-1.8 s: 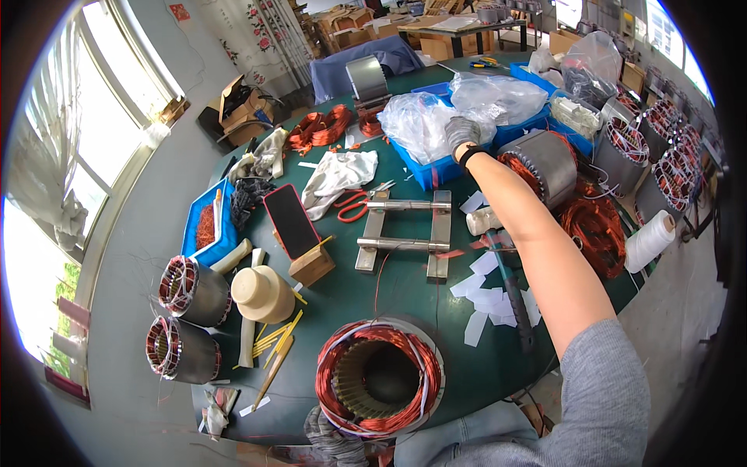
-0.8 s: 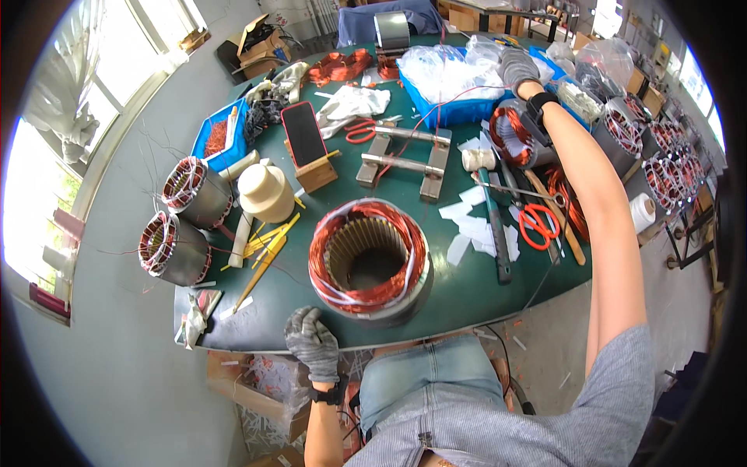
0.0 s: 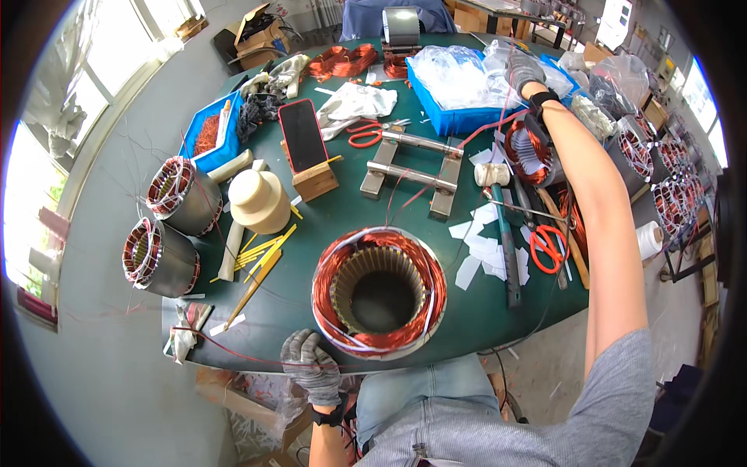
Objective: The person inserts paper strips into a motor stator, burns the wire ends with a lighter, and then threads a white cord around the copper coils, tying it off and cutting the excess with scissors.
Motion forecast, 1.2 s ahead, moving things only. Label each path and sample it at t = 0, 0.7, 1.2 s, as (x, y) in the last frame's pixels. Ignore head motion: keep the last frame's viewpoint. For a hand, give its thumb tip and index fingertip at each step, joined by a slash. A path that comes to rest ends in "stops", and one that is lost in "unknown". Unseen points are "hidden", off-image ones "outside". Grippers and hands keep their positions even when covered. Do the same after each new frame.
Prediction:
long white insulating sleeve: hidden (462, 258) (301, 141)
long white insulating sleeve: hidden (462, 258) (301, 141)
left hand: (316, 346)/(316, 337) (377, 346)/(382, 328) (338, 317)/(351, 300)
right hand: (511, 65)/(513, 60) (487, 294)/(488, 289) (373, 223)/(354, 209)

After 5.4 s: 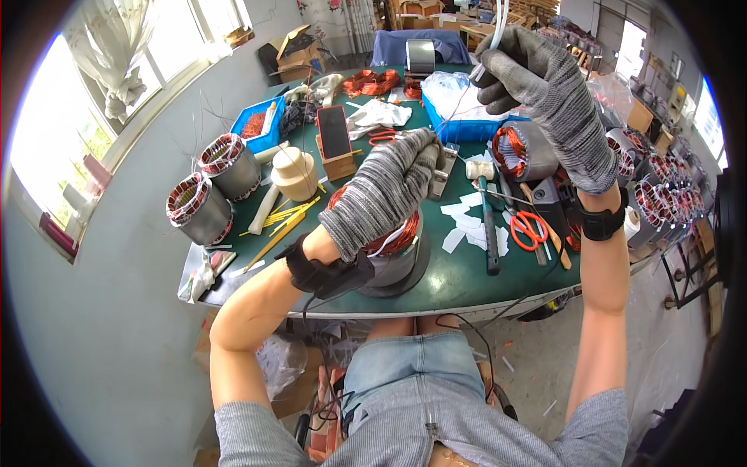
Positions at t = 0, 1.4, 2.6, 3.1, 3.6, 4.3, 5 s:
long white insulating sleeve: (498, 23) (401, 83) (377, 172) (394, 158) (363, 175) (385, 200) (385, 200)
long white insulating sleeve: (504, 21) (382, 72) (378, 141) (393, 218) (371, 223) (426, 114) (460, 11)
left hand: (433, 152)/(442, 147) (406, 206)/(416, 193) (388, 213)/(395, 201) (333, 98)/(365, 99) (328, 93)/(365, 100) (375, 167)/(382, 156) (428, 93)/(436, 96)
right hand: (490, 53)/(478, 58) (430, 138)/(430, 142) (397, 185)/(397, 188) (400, 217)/(399, 210) (392, 232)/(390, 228) (407, 137)/(397, 143) (449, 32)/(434, 35)

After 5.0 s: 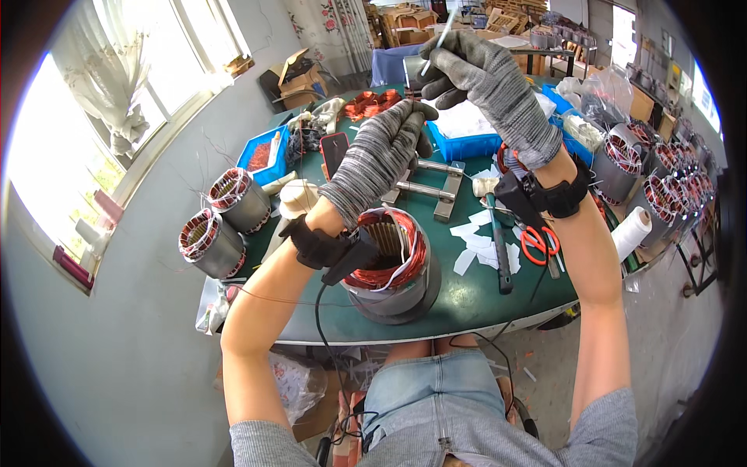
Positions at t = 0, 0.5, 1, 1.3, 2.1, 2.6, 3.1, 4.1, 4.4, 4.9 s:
long white insulating sleeve: (447, 28) (410, 16) (396, 29) (399, 84) (394, 251) (414, 198) (397, 239) (396, 171) stops
short white insulating sleeve: hidden hidden hidden hidden hidden hidden hidden (464, 290) (424, 188) (327, 59)
short white insulating sleeve: hidden hidden hidden hidden hidden hidden hidden (464, 290) (423, 188) (331, 54)
left hand: (424, 119)/(433, 121) (424, 116)/(439, 121) (428, 125)/(441, 123) (416, 192)/(422, 192) (371, 278)/(378, 262) (365, 279)/(370, 262) (365, 288)/(372, 276) (352, 317)/(351, 300) (352, 222)/(362, 221) (305, 123)/(323, 125)
right hand: (438, 53)/(423, 57) (422, 58)/(415, 58) (423, 70)/(417, 65) (422, 141)/(419, 139) (453, 118)/(454, 116) (459, 130)/(464, 130) (467, 106)/(464, 109) (467, 275)/(453, 277) (428, 169)/(416, 174) (327, 77)/(316, 90)

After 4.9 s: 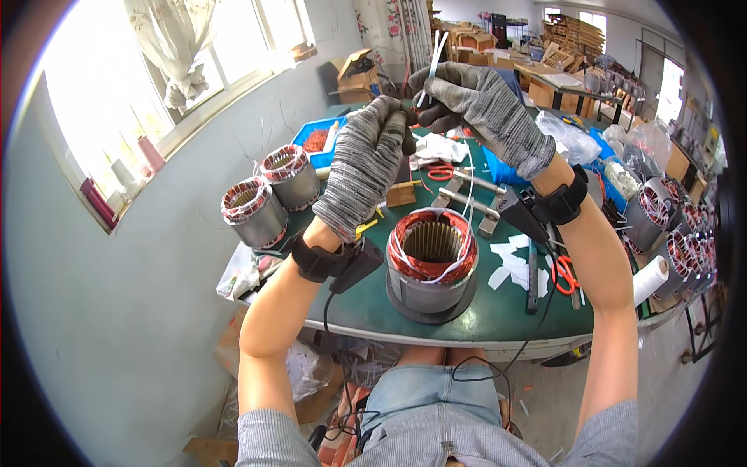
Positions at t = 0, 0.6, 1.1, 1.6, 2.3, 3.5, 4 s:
short white insulating sleeve: (433, 64) (427, 16) (422, 21) (409, 87) (407, 227) stops
short white insulating sleeve: (438, 61) (432, 11) (427, 19) (409, 81) hidden (400, 62) (400, 77)
left hand: (402, 114)/(414, 120) (403, 104)/(415, 106) (402, 99)/(413, 104) (413, 178)/(418, 188) (382, 138)/(400, 142) (395, 138)/(400, 133) (401, 136)/(404, 133)
right hand: (433, 79)/(415, 88) (427, 33)/(413, 41) (425, 42)/(413, 50) (404, 110)/(398, 110) (415, 238)/(411, 238) (396, 77)/(392, 82) (399, 91)/(394, 94)

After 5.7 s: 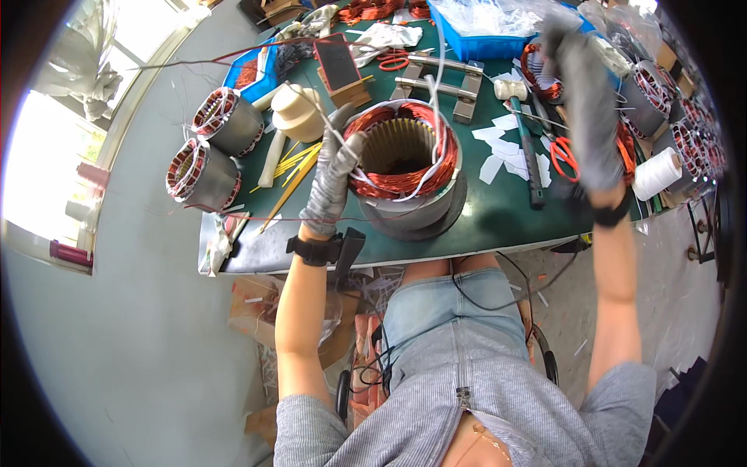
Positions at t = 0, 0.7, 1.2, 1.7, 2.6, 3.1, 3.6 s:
short white insulating sleeve: (336, 135) (356, 150) (373, 164) stops
short white insulating sleeve: (344, 163) (334, 162) (326, 160) stops
spool of white cord: (657, 174) (657, 174) (650, 170) (657, 121) (590, 135) (615, 134) (605, 144)
length of white cord: hidden (643, 208) (643, 208) (623, 183) (427, 246) (475, 249) (533, 236)
left hand: (351, 140)/(346, 115) (361, 228)/(337, 192) (499, 283)/(515, 273) (543, 231)/(525, 163) (290, 335)/(295, 336) (288, 338)/(292, 340) (316, 309)/(318, 308)
right hand: (542, 68)/(533, 40) (599, 189)/(589, 177) (669, 157)/(676, 151) (701, 154)/(699, 134) (630, 100)/(625, 92) (649, 111)/(641, 87) (648, 129)/(636, 108)

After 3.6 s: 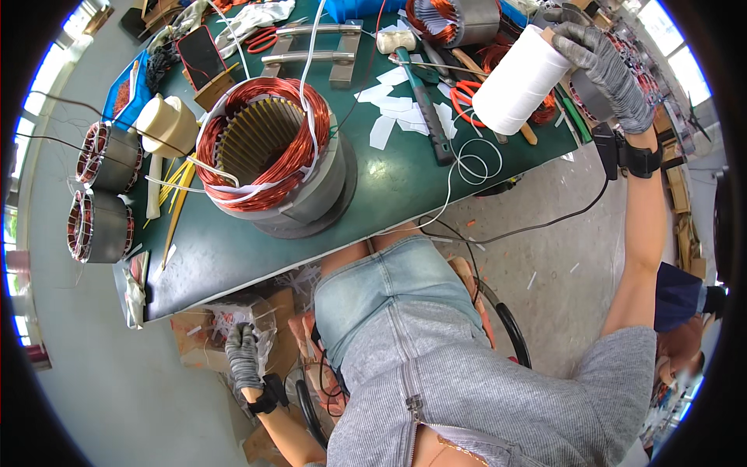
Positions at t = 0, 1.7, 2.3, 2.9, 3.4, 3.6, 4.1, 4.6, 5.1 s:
spool of white cord: (519, 81) (569, 105) (570, 113) (577, 113) stops
length of white cord: (449, 193) (443, 185) (411, 199) (385, 224) (414, 265) (417, 238) (388, 252) (408, 385) (529, 399)
left hand: (247, 327)/(249, 326) (356, 292)/(348, 288) (227, 337)/(226, 326) (198, 327)/(191, 305) (378, 265)/(379, 276) (307, 291)/(326, 293) (197, 312)/(189, 301) (126, 360)/(117, 353) (96, 304)/(89, 301)
right hand: (571, 61)/(554, 39) (613, 80)/(605, 66) (584, 90)/(586, 88) (600, 95)/(611, 89) (442, 267)/(427, 252) (490, 205)/(485, 200) (527, 169)/(526, 155) (651, 219)/(657, 207) (687, 250)/(694, 241)

